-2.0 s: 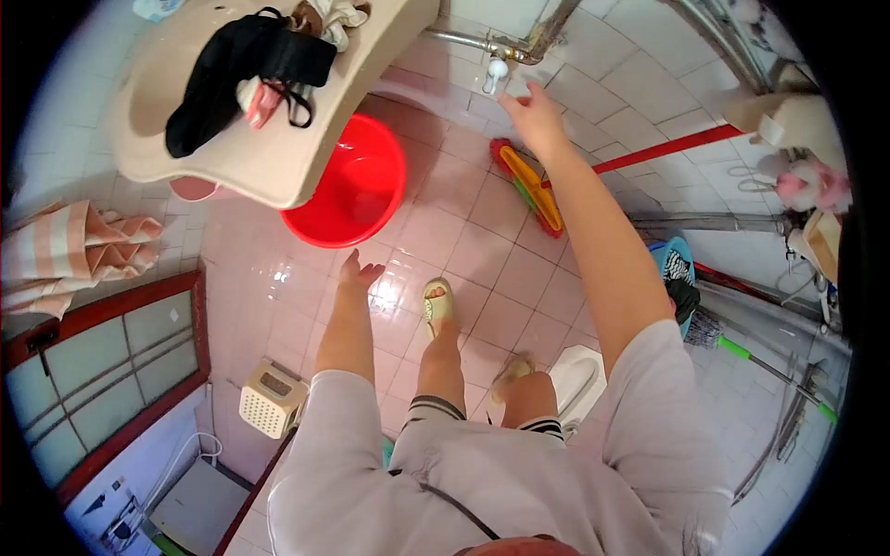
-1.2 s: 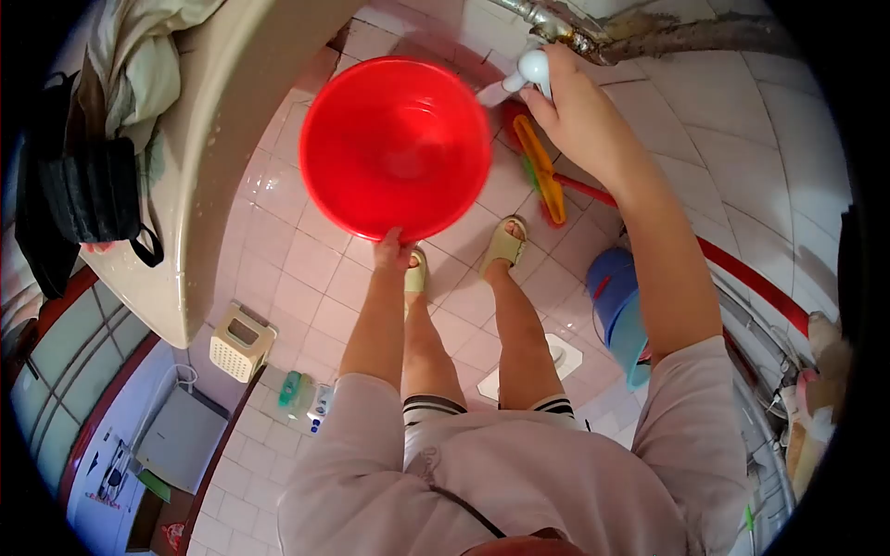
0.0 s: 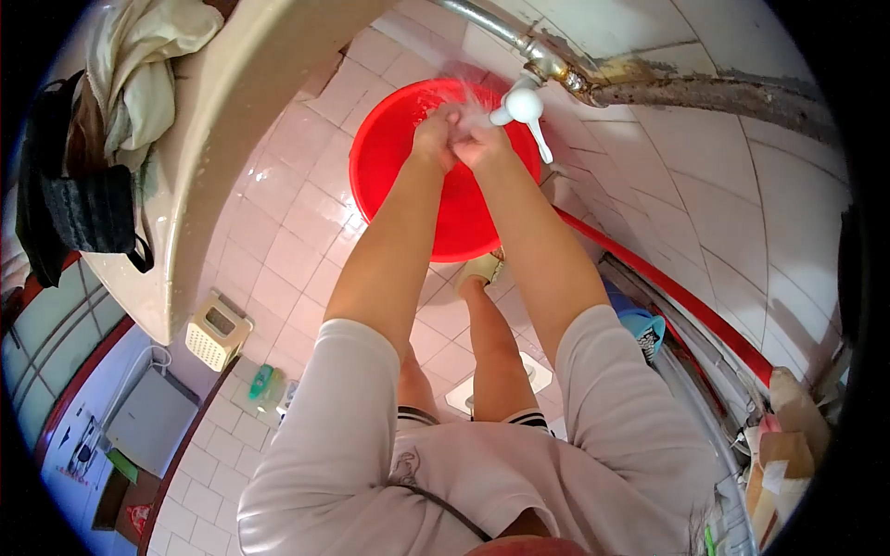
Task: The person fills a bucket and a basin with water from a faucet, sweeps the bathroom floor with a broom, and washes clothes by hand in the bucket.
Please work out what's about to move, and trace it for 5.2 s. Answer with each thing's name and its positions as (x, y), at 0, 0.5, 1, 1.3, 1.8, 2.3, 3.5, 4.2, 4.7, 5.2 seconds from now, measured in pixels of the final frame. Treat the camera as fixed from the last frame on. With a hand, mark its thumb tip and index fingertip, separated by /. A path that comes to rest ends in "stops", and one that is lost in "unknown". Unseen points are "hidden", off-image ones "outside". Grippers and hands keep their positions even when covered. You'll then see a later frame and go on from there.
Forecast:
red plastic bucket: (445, 174) (441, 172) (431, 210) (421, 233) (454, 207) (458, 218) (452, 233) (472, 206) (484, 222) (463, 203)
left hand: (453, 104)/(461, 105) (376, 198)/(377, 202) (450, 251)/(447, 252) (359, 257)/(356, 247) (401, 221)/(392, 232) (363, 204)/(358, 199) (349, 164)/(360, 167) (365, 235)/(366, 232) (347, 158)/(344, 159) (389, 220)/(380, 207)
right hand: (463, 101)/(459, 103) (468, 109)/(464, 105) (375, 209)/(397, 198) (403, 259)/(417, 236) (447, 265)/(439, 233) (432, 279)/(432, 254) (461, 306)/(446, 277) (442, 252)/(433, 225) (493, 298)/(466, 278) (554, 131)/(546, 146)

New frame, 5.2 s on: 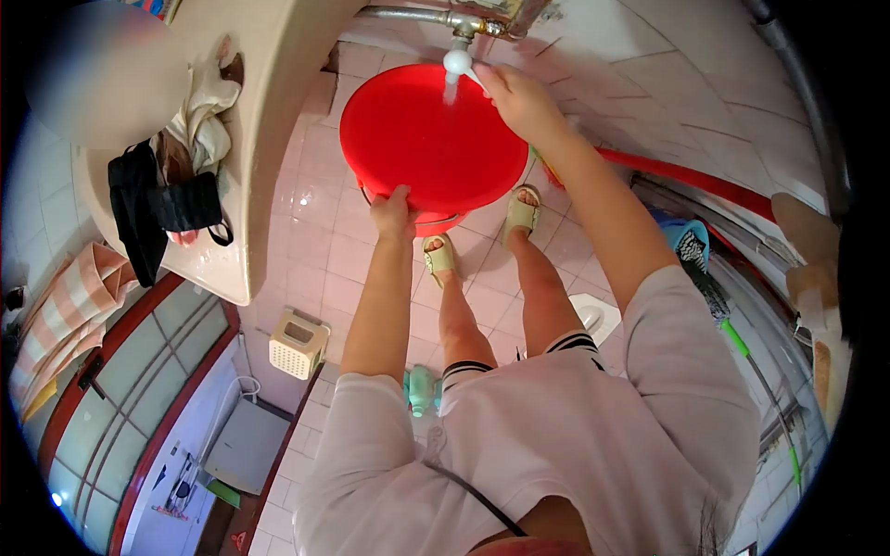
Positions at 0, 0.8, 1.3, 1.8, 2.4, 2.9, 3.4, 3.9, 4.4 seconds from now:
red plastic bucket: (434, 145) (380, 256) (315, 341) (239, 357) (323, 320) (393, 172) (439, 137) (429, 124) (429, 124)
left hand: (406, 185)/(398, 179) (334, 306)/(352, 298) (275, 335)/(284, 333) (235, 303)/(242, 318) (307, 301)/(301, 311) (381, 243)/(376, 231) (429, 203)/(427, 195) (414, 217)/(413, 224) (426, 277)/(431, 275)
right hand: (484, 73)/(491, 87) (410, 325)/(406, 315) (337, 354)/(337, 343) (288, 347)/(287, 334) (346, 342)/(346, 322) (407, 244)/(404, 218) (439, 83)/(451, 67) (460, 78)/(466, 62) (516, 220)/(538, 195)

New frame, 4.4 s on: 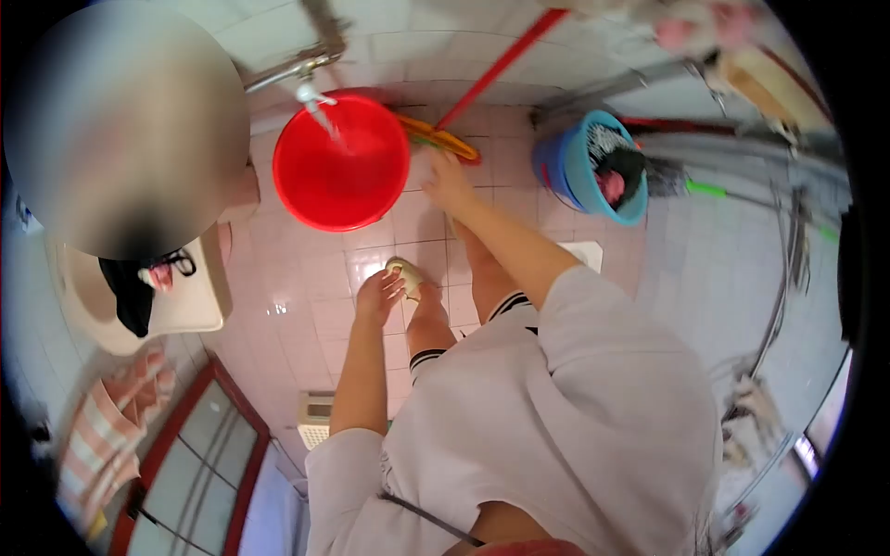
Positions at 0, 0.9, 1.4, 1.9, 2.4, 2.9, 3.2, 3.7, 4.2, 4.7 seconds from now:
light blue plastic basin: (609, 167) (614, 166) (649, 182) (602, 213) (368, 196) (358, 176) (364, 166) (354, 194) (313, 197) (337, 195)
bundle of striped, black and pink clothes: (615, 167) (598, 167) (607, 189) (555, 201) (379, 144) (351, 155) stops
left hand: (382, 272)/(388, 271) (584, 188)/(571, 183) (606, 166)/(589, 173) (530, 255)/(525, 251) (370, 253)/(366, 259) (386, 232)/(380, 243) (410, 228)/(404, 238) (363, 252)/(369, 250) (321, 257)/(303, 248) (340, 252)/(327, 242)
right hand: (423, 180)/(428, 151) (603, 210)/(602, 211) (638, 239)/(638, 237) (640, 231)/(639, 232) (329, 162)/(342, 154) (273, 147)/(303, 109) (256, 170)/(287, 109) (400, 157)/(405, 126) (401, 210)/(409, 201) (408, 214)/(410, 213)

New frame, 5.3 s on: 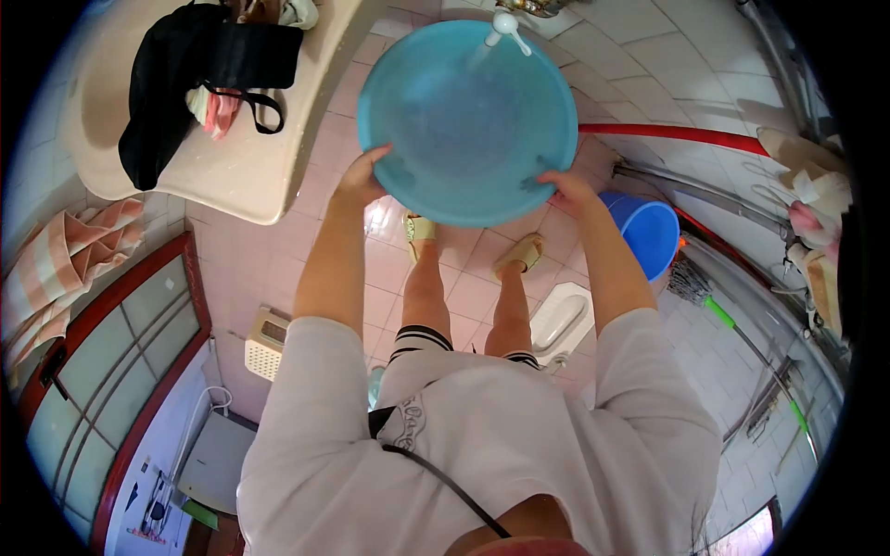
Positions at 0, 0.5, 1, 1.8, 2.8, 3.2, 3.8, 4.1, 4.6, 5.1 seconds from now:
light blue plastic basin: (467, 122) (433, 119) (441, 127) (459, 127) (472, 215) (548, 314) (573, 385) (573, 358) (608, 385) (575, 360)
left hand: (389, 144)/(393, 141) (386, 176)/(378, 159) (405, 182)/(398, 166) (421, 175)/(414, 164) (432, 268)/(428, 261) (547, 347)/(537, 343) (544, 376)/(536, 375) (567, 386)/(560, 379) (558, 382)/(549, 375) (524, 377)/(515, 370)
right hand: (539, 176)/(537, 165) (469, 156)/(459, 130) (411, 185)/(417, 173) (534, 156)/(526, 153) (498, 302)/(501, 284) (551, 378)/(547, 365) (577, 418)/(571, 414) (573, 395)/(568, 395) (605, 419)/(599, 418) (593, 388)/(589, 389)

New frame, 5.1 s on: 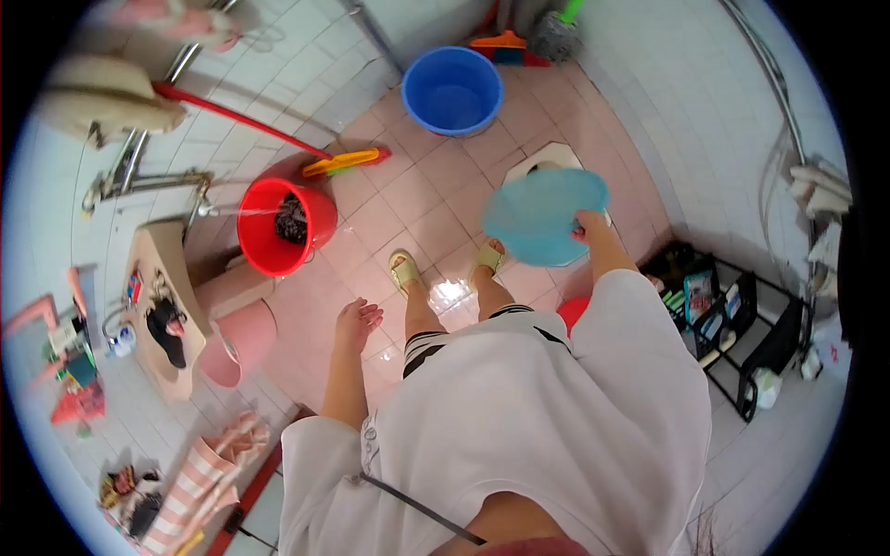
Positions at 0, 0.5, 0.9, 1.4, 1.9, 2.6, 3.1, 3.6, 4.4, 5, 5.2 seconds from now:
light blue plastic basin: (545, 215) (441, 81) (441, 81) (441, 81) (441, 81) (450, 84) (447, 73) (373, 119) (355, 131) (349, 135) (350, 121)
red-handled broom with yellow head: (253, 122) (253, 122) (251, 119) (324, 130) (424, 195) (514, 249) (512, 253) (546, 250) (561, 235) (528, 203) (552, 256)
dark blue plastic bucket: (452, 92) hidden hidden hidden hidden hidden (443, 123) (399, 176) (397, 178) (396, 180) (398, 161)
left hand: (359, 300)/(366, 301) (322, 303)/(330, 303) (232, 120)/(218, 127) (286, 133)/(284, 127) (314, 190)/(309, 181) (441, 122)/(444, 130) (423, 101)/(424, 100) (339, 173)/(338, 164) (342, 187)/(343, 183) (346, 189)/(347, 183) (351, 172)/(352, 168)
right hand: (574, 214)/(574, 219) (475, 152)/(476, 150) (496, 261)/(498, 261) (333, 166)/(331, 176) (386, 189)/(390, 190) (538, 298)/(536, 286) (534, 279)/(529, 274) (561, 291)/(558, 280) (567, 275)/(560, 267) (529, 199)/(530, 210) (558, 276)/(559, 282)

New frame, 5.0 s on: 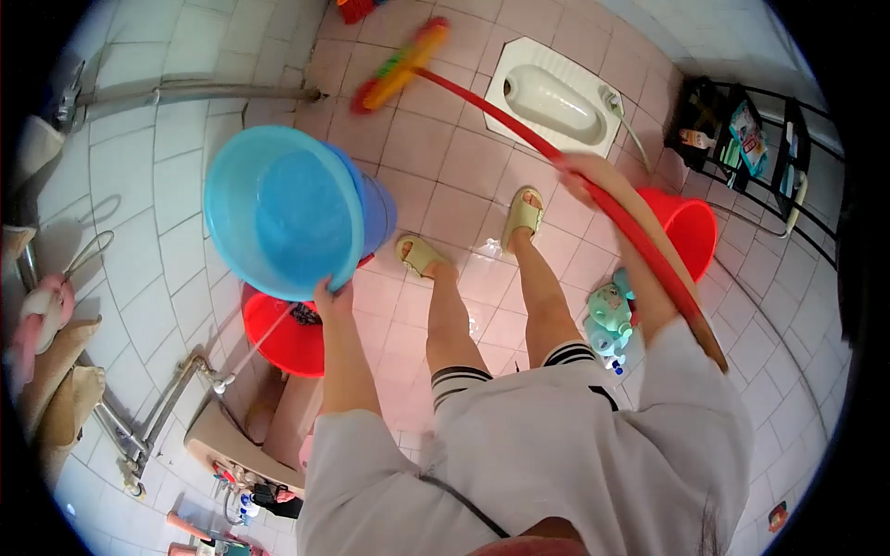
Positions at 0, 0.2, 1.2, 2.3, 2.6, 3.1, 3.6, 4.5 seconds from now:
light blue plastic basin: (284, 213) (272, 195) (307, 209) stops
red-handled broom with yellow head: (549, 150) (619, 211) (641, 236) (742, 251) (780, 199) (796, 188) (803, 179) (791, 171)
dark blue plastic bucket: (373, 211) (361, 187) (378, 188) (359, 178) stops
left hand: (328, 274)/(325, 262) (319, 250)/(316, 241) (344, 258)/(358, 265) (768, 377)/(760, 381) (808, 281)/(808, 279) (820, 280)/(820, 278) (832, 263)/(832, 263) (826, 260)/(823, 256)
right hand: (561, 159)/(573, 176) (653, 251)/(659, 261) (663, 253)/(664, 262) (704, 153)/(705, 163) (744, 139)/(748, 150) (762, 156)/(766, 163) (767, 141)/(769, 147) (757, 145)/(754, 148)

